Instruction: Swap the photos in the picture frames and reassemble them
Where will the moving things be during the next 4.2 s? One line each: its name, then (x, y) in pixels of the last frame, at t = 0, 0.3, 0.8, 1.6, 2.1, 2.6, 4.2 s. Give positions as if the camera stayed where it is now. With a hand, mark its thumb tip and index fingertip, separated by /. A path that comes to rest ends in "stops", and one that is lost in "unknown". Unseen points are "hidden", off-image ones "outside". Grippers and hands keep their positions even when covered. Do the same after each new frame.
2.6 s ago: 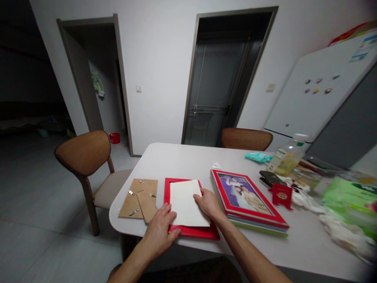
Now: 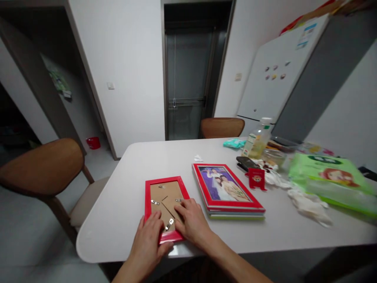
red picture frame: (168, 206) (167, 208) (167, 209) (160, 211) (161, 211) (162, 211) (230, 179)
brown backing board with stand: (167, 204) (167, 206) (168, 208) (159, 210) (160, 210) (164, 208) hidden
left hand: (169, 244)/(166, 229) (168, 246)/(164, 232) (166, 248)/(162, 233) (164, 250)/(160, 237) (164, 250)/(161, 233) (164, 252)/(160, 232) (217, 192)/(206, 180)
right hand: (176, 221)/(175, 212) (180, 207)/(177, 203) (182, 201)/(178, 204) (169, 224)/(164, 223) (157, 215)/(153, 213) (151, 202)/(152, 208) unknown

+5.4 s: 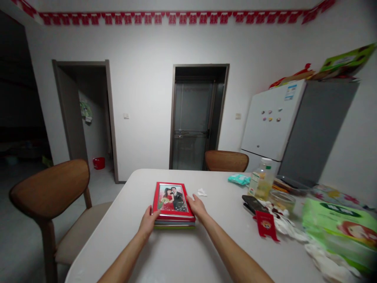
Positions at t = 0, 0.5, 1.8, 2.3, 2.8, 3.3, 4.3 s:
red picture frame: (172, 200) (174, 213) (172, 201) (163, 203) (150, 225) (179, 282) (179, 282)
brown backing board with stand: hidden hidden hidden hidden (154, 227) (176, 281) (176, 282)
photo of couple in red dress and dark suit: (172, 198) (174, 211) (172, 199) (164, 201) hidden hidden hidden
red picture frame: (174, 221) (162, 210) stops
stack of light blue and green picture frames: (174, 224) (160, 242) stops
left hand: (160, 206)/(155, 202) (183, 185)/(169, 158) (169, 227)/(170, 213) (168, 212)/(174, 210) (132, 240)/(127, 227) outside/(148, 280) outside/(157, 277)

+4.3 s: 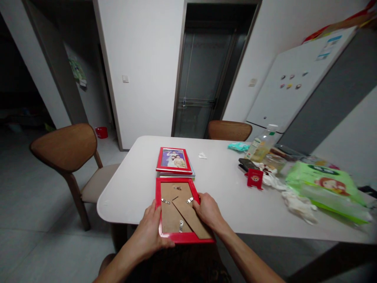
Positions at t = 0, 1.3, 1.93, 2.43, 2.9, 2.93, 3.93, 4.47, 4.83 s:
red picture frame: (181, 208) (175, 196) (177, 199) (179, 199) (182, 200) (183, 200) (189, 202) (188, 202) (197, 204)
brown backing board with stand: (180, 207) (174, 195) (175, 193) (153, 192) (138, 198) (138, 198) (137, 194) stops
photo of couple in red dress and dark suit: hidden hidden hidden (180, 197) (174, 197) (173, 197) (159, 197) (163, 199) (164, 188)
left hand: (173, 247)/(166, 203) (168, 227)/(162, 198) (168, 221)/(163, 195) (144, 191)/(146, 191) (128, 196)/(126, 192) (128, 196)/(126, 190) (146, 205)/(144, 192) (154, 215)/(154, 201) (164, 210)/(170, 194)
right hand: (195, 199)/(196, 200) (179, 205)/(181, 194) (183, 203)/(181, 189) (182, 194)/(183, 184) unknown

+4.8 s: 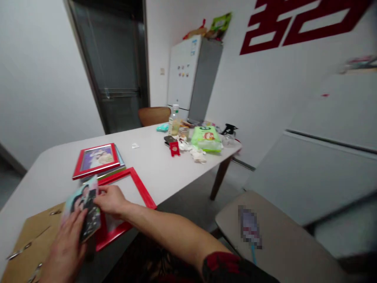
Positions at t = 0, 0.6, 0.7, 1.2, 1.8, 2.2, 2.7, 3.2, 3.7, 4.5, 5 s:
brown backing board with stand: (37, 245) (37, 245) (37, 245) (37, 245) (37, 245) (36, 251) (110, 208) (116, 202) (122, 199) (111, 202) (117, 201)
photo of couple in red dress and dark suit: (81, 211) (101, 192) (116, 192) (124, 198) (122, 203) (120, 203) (120, 203) hidden hidden hidden hidden
left hand: (89, 235)/(91, 212) (88, 210)/(80, 198) (93, 216)/(86, 203) (109, 246)/(108, 222) (82, 266)/(81, 236) outside/(20, 276) (110, 237)/(108, 222) (122, 236)/(116, 224) (120, 235)/(115, 221) (115, 237)/(110, 220) (113, 240)/(109, 219)
right hand: (93, 204)/(91, 195) (121, 181)/(118, 175) (130, 181)/(124, 175) (131, 185)/(127, 182) (126, 190)/(131, 183) outside/(47, 252) (132, 213)/(121, 206) (132, 208)/(127, 203) (133, 191)/(133, 194) (109, 214)/(104, 211) (101, 207)/(105, 209)

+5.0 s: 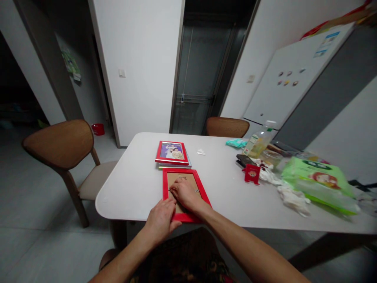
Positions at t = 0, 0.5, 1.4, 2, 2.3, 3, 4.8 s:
red picture frame: (186, 193) (185, 196) (183, 196) (207, 196) (235, 192) (223, 181) (226, 181)
brown backing board with stand: (184, 193) (183, 194) (182, 196) (206, 194) (236, 189) hidden hidden
red picture frame: (172, 152) (172, 152) (172, 152) (172, 152) (172, 152) (172, 152) (167, 168)
left hand: (179, 223)/(178, 204) (179, 224)/(178, 204) (179, 229)/(176, 206) (198, 226)/(199, 217) (231, 223)/(229, 204) (217, 185)/(214, 180) (158, 177)/(148, 169)
right hand: (172, 190)/(173, 193) (179, 183)/(176, 183) (179, 172)/(179, 172) (219, 188)/(210, 185) (246, 177)/(236, 170) (219, 200)/(216, 188) (188, 170)/(184, 167)

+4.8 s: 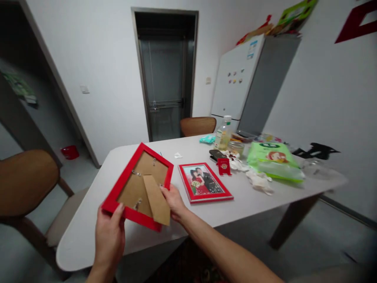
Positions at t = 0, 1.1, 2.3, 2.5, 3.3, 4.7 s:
red picture frame: (141, 186) (161, 217) (158, 215) (159, 215) (158, 215) hidden
brown backing board with stand: (144, 186) (153, 218) (147, 218) (151, 217) (146, 217) (79, 246)
left hand: (123, 205)/(113, 196) (154, 267)/(152, 252) (149, 263)/(148, 250) (149, 265)/(148, 248) (148, 257)/(142, 221) (160, 224)/(162, 199)
right hand: (158, 185)/(156, 182) (171, 199)/(175, 196) (156, 233)/(153, 233) (152, 202)/(150, 201) (160, 219)/(158, 211) unknown

